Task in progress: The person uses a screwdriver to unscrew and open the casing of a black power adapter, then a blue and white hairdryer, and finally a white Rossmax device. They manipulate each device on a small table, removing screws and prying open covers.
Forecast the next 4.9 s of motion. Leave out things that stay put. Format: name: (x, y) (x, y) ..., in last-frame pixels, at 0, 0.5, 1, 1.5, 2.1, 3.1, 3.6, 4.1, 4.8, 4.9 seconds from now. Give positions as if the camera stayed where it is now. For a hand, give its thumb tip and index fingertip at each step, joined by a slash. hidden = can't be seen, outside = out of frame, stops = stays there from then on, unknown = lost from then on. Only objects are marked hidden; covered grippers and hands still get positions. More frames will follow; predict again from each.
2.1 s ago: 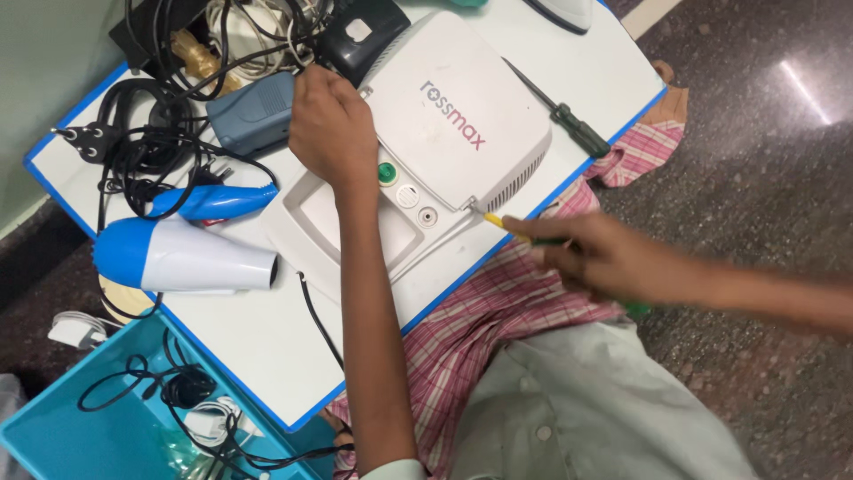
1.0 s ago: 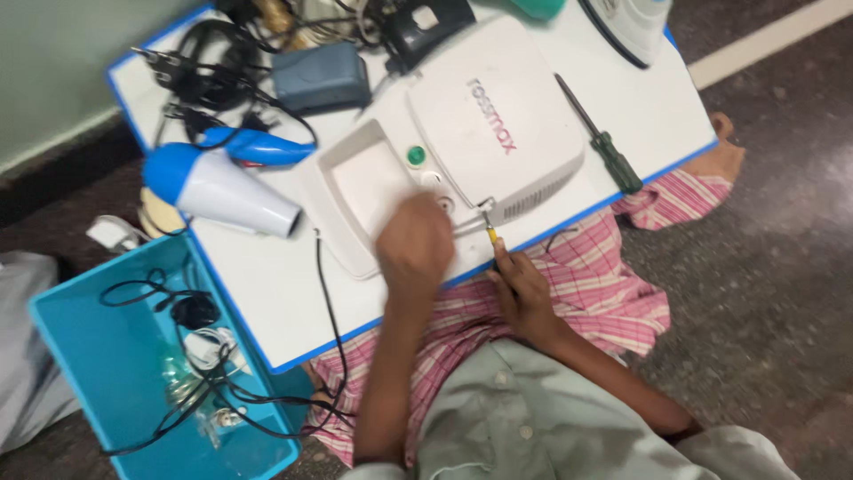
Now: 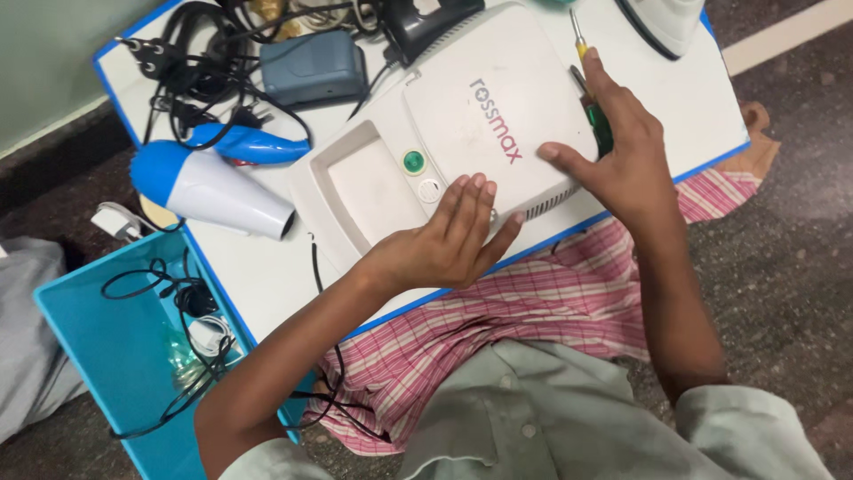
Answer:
green-handled screwdriver with yellow shaft: (592, 96) (542, 294) (545, 285) (524, 281) (524, 256) (619, 172) (580, 127) (621, 168) (573, 229) (551, 216)
white Rossmax nebulizer: (446, 144) (461, 141) (458, 148) (457, 150) (447, 138) (444, 145) (430, 150) stops
left hand: (488, 231)/(510, 199) (378, 24)/(364, 8) (392, 36)/(379, 19) (383, 37)/(379, 15) (378, 28)/(381, 20) (478, 220)/(464, 129) (469, 215)/(454, 152) (444, 297)/(423, 268) (412, 290)/(415, 274) (381, 263)/(382, 249)
right hand: (536, 156)/(597, 54) (550, 317)/(533, 267) (545, 296)/(528, 263) (511, 292)/(512, 259) (522, 271)/(513, 226) (583, 185)/(618, 146) (535, 177)/(578, 88) (574, 199)/(619, 138) (616, 260)/(561, 217) (594, 254)/(560, 213)

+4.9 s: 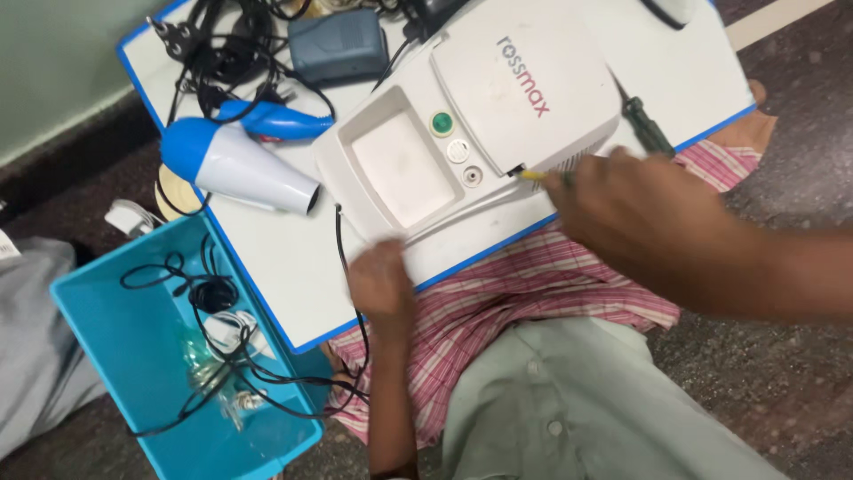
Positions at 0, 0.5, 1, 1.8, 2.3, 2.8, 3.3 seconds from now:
green-handled screwdriver with yellow shaft: (566, 181) (618, 169) (613, 158) (590, 198) (590, 228) (757, 238) (629, 204)
white Rossmax nebulizer: (469, 117) (468, 119) (464, 118) (482, 123) (482, 123) (482, 123) (508, 120)
left hand: (397, 242)/(398, 227) (346, 183)/(344, 175) (339, 179)/(336, 173) (322, 73)/(318, 46) (314, 88)/(300, 36) (325, 84)/(323, 64) (348, 157)/(336, 155)
right hand: (613, 215)/(576, 177) (607, 187)/outside (568, 199)/(560, 39) (607, 218)/(614, 204) (628, 239)/(637, 230) (736, 166)/(766, 147) (614, 138)/(653, 64)

